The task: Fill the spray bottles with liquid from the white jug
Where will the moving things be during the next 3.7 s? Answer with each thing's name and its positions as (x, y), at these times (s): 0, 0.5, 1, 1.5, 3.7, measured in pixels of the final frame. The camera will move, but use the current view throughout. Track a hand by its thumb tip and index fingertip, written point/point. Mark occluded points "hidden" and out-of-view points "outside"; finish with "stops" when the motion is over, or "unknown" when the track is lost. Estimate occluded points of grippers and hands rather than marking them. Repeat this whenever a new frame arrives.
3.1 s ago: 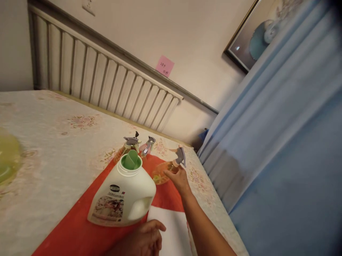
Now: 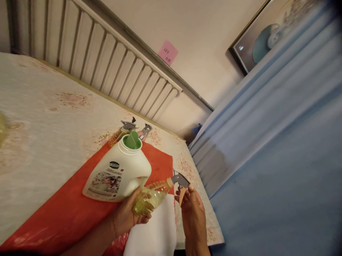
clear yellow spray bottle body: (151, 198) (153, 200) (154, 201) (154, 202) (156, 209)
gray and peach trigger spray head: (180, 181) (182, 184) (182, 186) (182, 185) (155, 170)
left hand: (142, 187)/(151, 196) (145, 188)/(153, 199) (145, 189)/(151, 199) (145, 189)/(150, 197) (150, 220)/(159, 196)
right hand: (192, 188)/(186, 185) (181, 192)/(183, 190) (180, 189)/(182, 188) (178, 191)/(179, 178) (164, 204)/(165, 190)

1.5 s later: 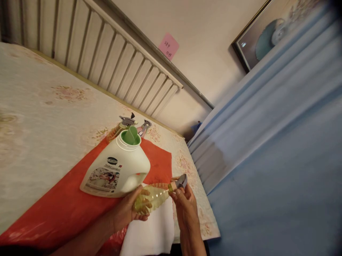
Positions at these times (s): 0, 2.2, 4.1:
white jug with green spout: (117, 166) (117, 166) (108, 155)
clear yellow spray bottle body: (152, 198) (154, 205) (151, 210)
gray and peach trigger spray head: (181, 181) (154, 167) (154, 167)
left hand: (143, 185)/(148, 193) (148, 216)/(157, 192) (143, 235)/(154, 211)
right hand: (177, 187)/(178, 175) (162, 201)/(163, 187) (125, 158)/(127, 150)

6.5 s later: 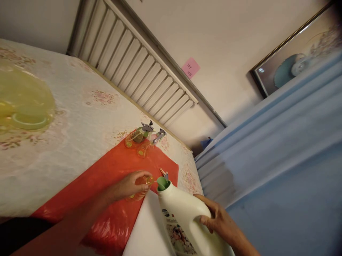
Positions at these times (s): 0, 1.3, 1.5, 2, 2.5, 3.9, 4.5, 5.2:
right hand: (198, 218)/(191, 198) (199, 210)/(190, 193) (199, 209)/(190, 193) (198, 207)/(190, 191) stops

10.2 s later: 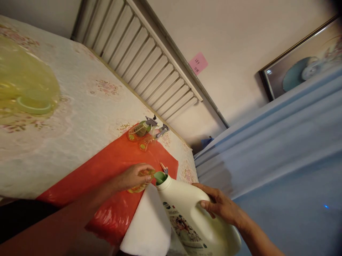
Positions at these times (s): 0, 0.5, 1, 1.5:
white jug with green spout: (194, 215) (192, 214) (190, 214) (187, 211)

